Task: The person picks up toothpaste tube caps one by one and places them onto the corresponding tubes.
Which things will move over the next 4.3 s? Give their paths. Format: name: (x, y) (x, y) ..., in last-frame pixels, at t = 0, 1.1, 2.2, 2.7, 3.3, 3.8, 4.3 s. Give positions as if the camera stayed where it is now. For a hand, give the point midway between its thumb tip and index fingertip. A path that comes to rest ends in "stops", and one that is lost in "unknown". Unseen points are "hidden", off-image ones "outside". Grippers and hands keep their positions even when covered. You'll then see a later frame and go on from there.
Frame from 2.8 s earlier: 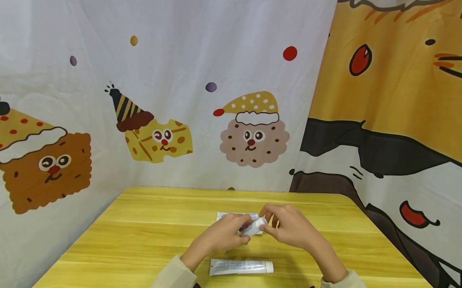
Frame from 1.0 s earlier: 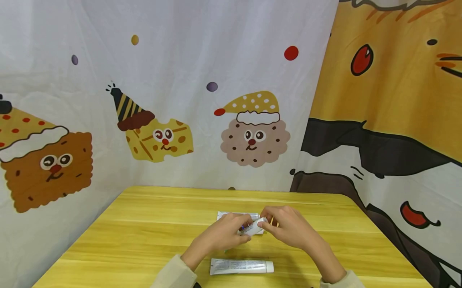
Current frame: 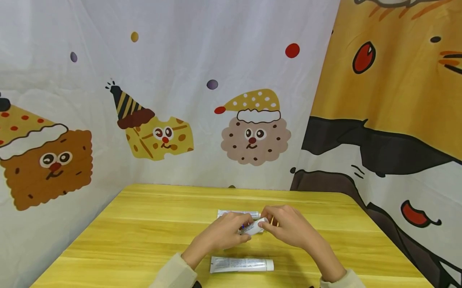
green and white toothpaste tube: (243, 233) (243, 233) (243, 232) (241, 236) (241, 245) stops
white toothpaste cap: (263, 222) hidden (264, 223) (264, 229) (267, 246) stops
left hand: (254, 234) (254, 234) (254, 233) (248, 238) (251, 250) (251, 231) (250, 229)

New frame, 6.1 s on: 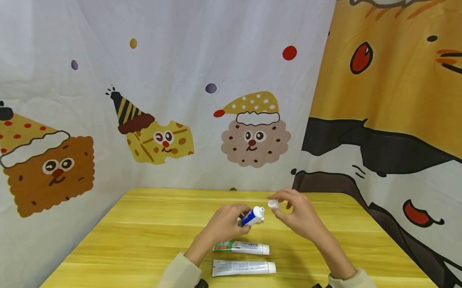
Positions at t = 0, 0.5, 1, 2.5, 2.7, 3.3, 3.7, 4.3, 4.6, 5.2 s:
white toothpaste cap: (274, 204) (266, 210) (264, 214) (264, 215) (263, 216) (263, 216) (263, 216) stops
right hand: (272, 206) (265, 212) (264, 216) (264, 215) (264, 215) (265, 219) (264, 219) (263, 221) stops

